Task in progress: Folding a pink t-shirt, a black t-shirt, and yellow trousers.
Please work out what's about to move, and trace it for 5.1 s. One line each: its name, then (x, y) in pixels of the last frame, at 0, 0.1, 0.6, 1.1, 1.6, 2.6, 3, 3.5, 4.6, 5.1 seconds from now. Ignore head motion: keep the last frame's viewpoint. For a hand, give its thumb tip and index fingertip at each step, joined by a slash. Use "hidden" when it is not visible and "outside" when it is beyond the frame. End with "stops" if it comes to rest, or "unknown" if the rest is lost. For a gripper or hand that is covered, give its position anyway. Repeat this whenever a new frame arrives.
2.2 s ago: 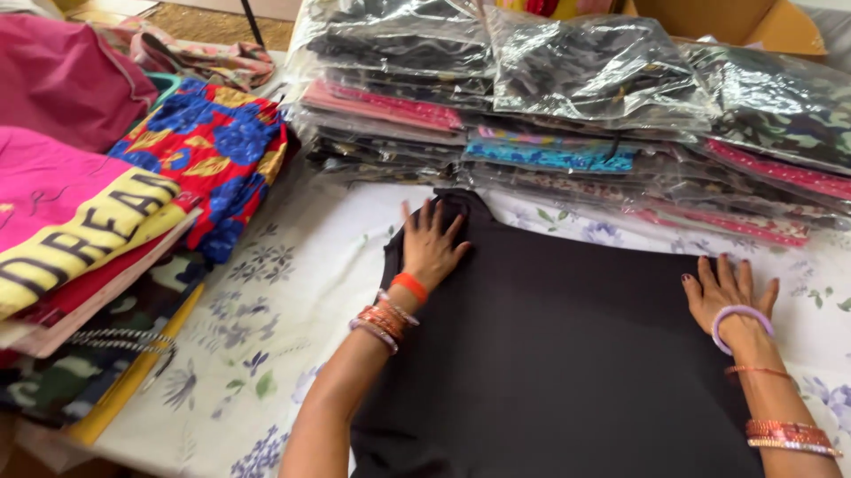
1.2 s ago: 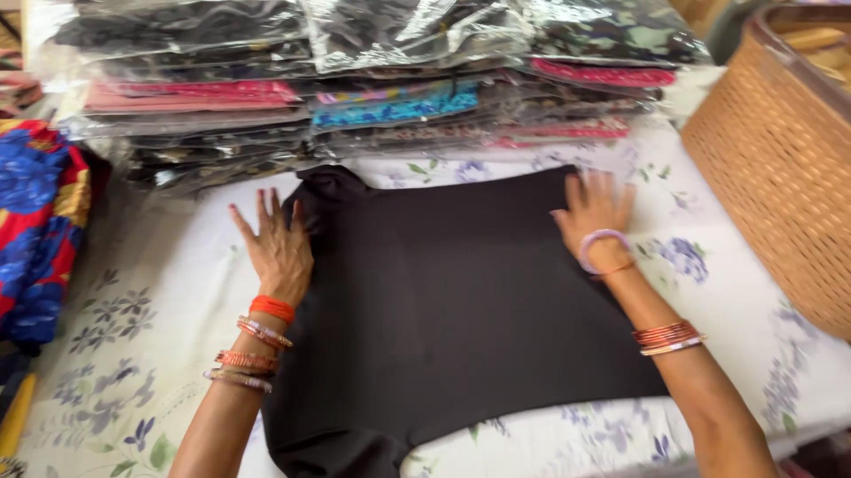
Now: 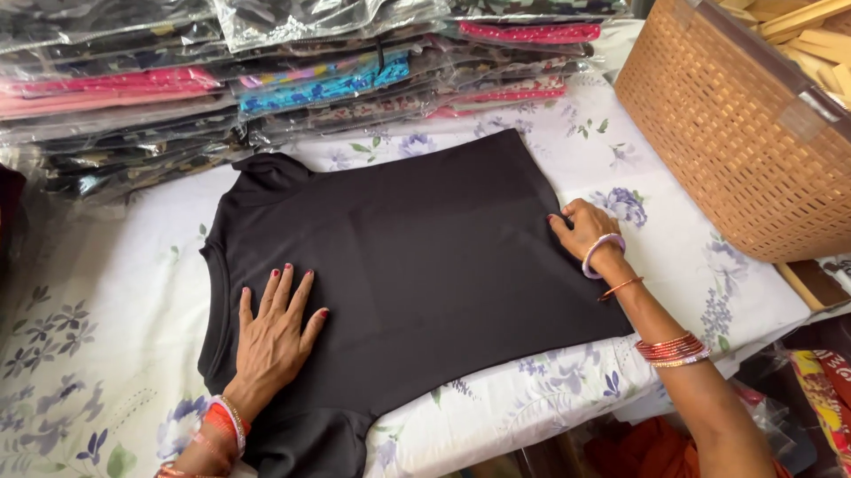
left hand: (324, 314)/(305, 272) (325, 314)/(306, 273) (326, 315)/(308, 275) (326, 316)/(308, 276) (336, 316)/(319, 273) (356, 311)/(336, 267) (276, 307)/(246, 266) (361, 238)/(338, 204) (376, 348)/(364, 293) (283, 370)/(255, 320)
right hand: (552, 220)/(568, 215) (555, 217)/(570, 213) (558, 232)/(577, 201) (581, 261)/(597, 219) (589, 278)/(600, 236) (449, 307)/(440, 260) (523, 235)/(526, 200) (408, 231)/(400, 198) (439, 310)/(426, 263) (567, 276)/(568, 236)

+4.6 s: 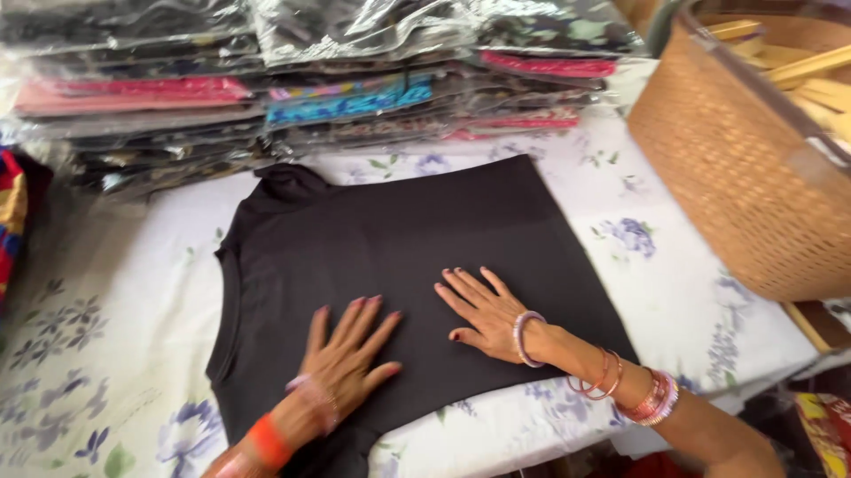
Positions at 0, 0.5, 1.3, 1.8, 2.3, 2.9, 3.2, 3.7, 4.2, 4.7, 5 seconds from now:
black t-shirt: (406, 285) (406, 285) (406, 285) (406, 285) (433, 293) (429, 274) (431, 266) (436, 258) (426, 254) (421, 262) (419, 262)
left hand: (392, 363)/(385, 306) (297, 377)/(273, 323) (301, 472)/(286, 404) outside/(320, 454) (305, 425)/(306, 406) (318, 396)/(313, 369) (316, 288)/(312, 265) (224, 317)/(217, 313) (247, 362)/(236, 332) (229, 370)/(230, 344) (233, 375)/(229, 353)
right hand: (457, 329)/(448, 280) (588, 305)/(591, 264) (627, 346)/(627, 300) (570, 395)/(556, 349) (514, 412)/(498, 360) (648, 342)/(637, 323) (618, 283)/(614, 276) (604, 269)/(618, 268) (614, 296)/(622, 262) (616, 294)/(610, 272) (621, 291)/(612, 285)

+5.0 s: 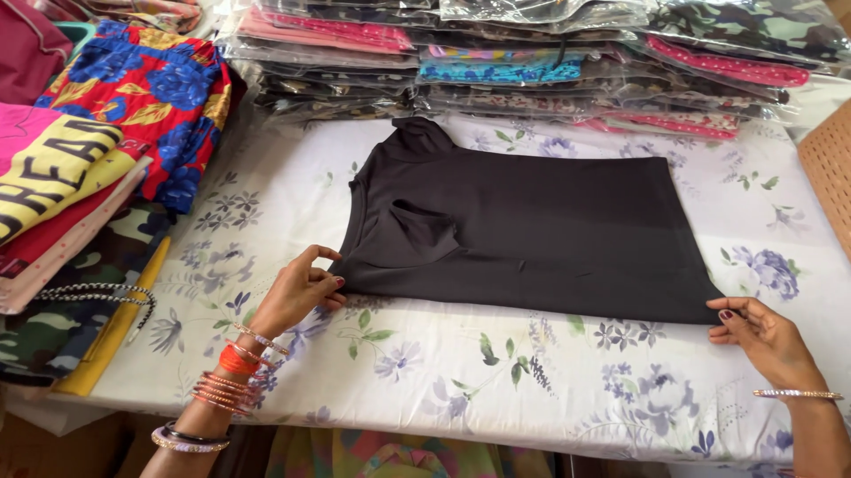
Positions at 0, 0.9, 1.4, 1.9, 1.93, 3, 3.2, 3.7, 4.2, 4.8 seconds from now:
black t-shirt: (516, 228) (516, 257) (508, 255) (513, 254) (513, 254) (513, 254) (513, 254) (514, 264) (512, 270) (516, 282)
left hand: (339, 279)/(338, 261) (354, 303)/(350, 279) (446, 308)/(452, 262) (458, 333)/(436, 270) (456, 337)/(434, 274) (434, 308)/(436, 260) (424, 218)/(409, 211) (405, 170)/(389, 125) (402, 157)/(394, 138) (382, 223)/(387, 211)
right hand: (724, 315)/(714, 307) (745, 338)/(744, 319) (689, 300)/(684, 292) (584, 342)/(578, 295) (579, 346)/(570, 298) (637, 313)/(636, 270) (643, 263)/(642, 226) (634, 188)/(619, 162) (641, 199)/(639, 188) (664, 246)/(662, 238)

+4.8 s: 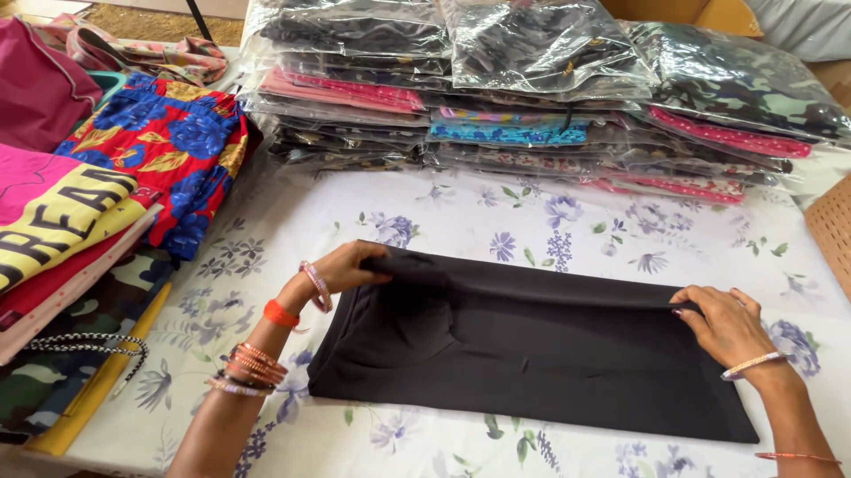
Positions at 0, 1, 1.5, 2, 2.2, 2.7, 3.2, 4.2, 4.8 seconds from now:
left hand: (386, 277)/(392, 265) (396, 265)/(389, 224) (402, 321)/(407, 311) (424, 285)/(423, 257) (436, 293)/(436, 254) (416, 278)/(412, 242) (451, 304)/(444, 253) (452, 310)/(449, 265) (460, 275)/(455, 243)
right hand: (683, 312)/(680, 303) (634, 335)/(640, 296) (630, 335)/(638, 294) (631, 328)/(640, 289) (595, 326)/(605, 279) (657, 279)/(660, 253) (602, 294)/(616, 255) (709, 332)/(743, 347) (694, 333)/(719, 333)

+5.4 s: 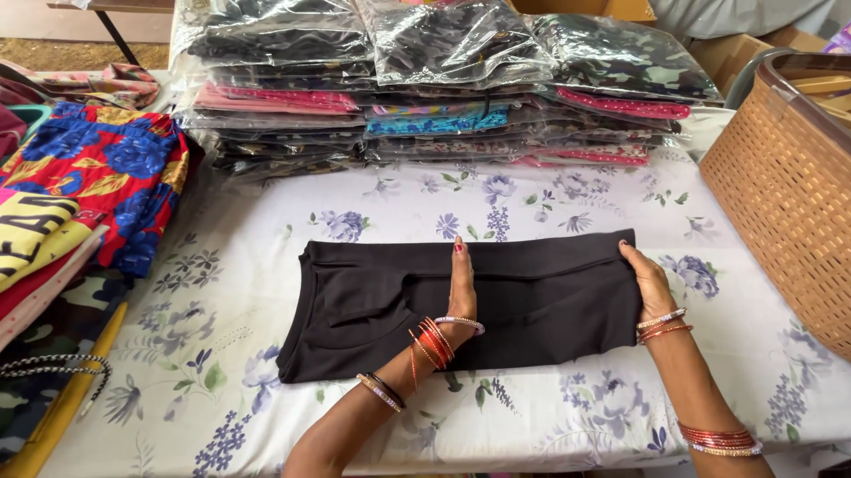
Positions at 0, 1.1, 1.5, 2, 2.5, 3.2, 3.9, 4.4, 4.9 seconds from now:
black t-shirt: (463, 305) (394, 304) (397, 301) (389, 299) (391, 303) (451, 291) (439, 283) (443, 291) (443, 291)
left hand: (456, 250)/(454, 240) (185, 295)/(227, 263) (197, 300)/(233, 267) (322, 274)/(313, 247) (339, 239)/(327, 238) (378, 228)/(363, 222) (393, 353)/(387, 337) (413, 282)/(408, 256) (390, 245)/(376, 219)
right hand: (625, 244)/(611, 248) (360, 261)/(370, 245) (334, 268)/(344, 258) (464, 239)/(479, 223) (457, 244)/(472, 232) (529, 286)/(532, 278) (542, 332)/(543, 324) (511, 293)/(506, 274) (479, 243)/(483, 214)

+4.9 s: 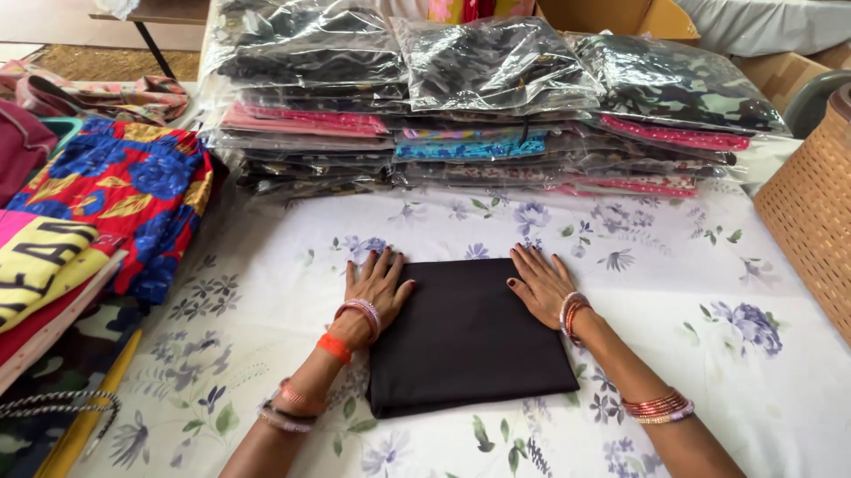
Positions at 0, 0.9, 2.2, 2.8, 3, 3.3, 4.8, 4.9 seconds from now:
black t-shirt: (468, 332) (472, 324) (429, 337) (477, 319) (479, 323) (484, 330) (489, 358) (489, 358)
left hand: (413, 282)/(399, 252) (441, 332)/(465, 337) (429, 361)/(455, 361) (422, 341)/(441, 329) (416, 305)/(417, 280) (378, 295)/(375, 267) (424, 382)/(384, 375) (426, 348)/(396, 346)
right hand: (508, 282)/(512, 249) (520, 274)/(546, 270) (573, 411)/(552, 363) (556, 301)/(541, 286) (553, 290)/(548, 274) (568, 300)/(571, 276) (589, 387)/(584, 346) (572, 369)/(567, 328)

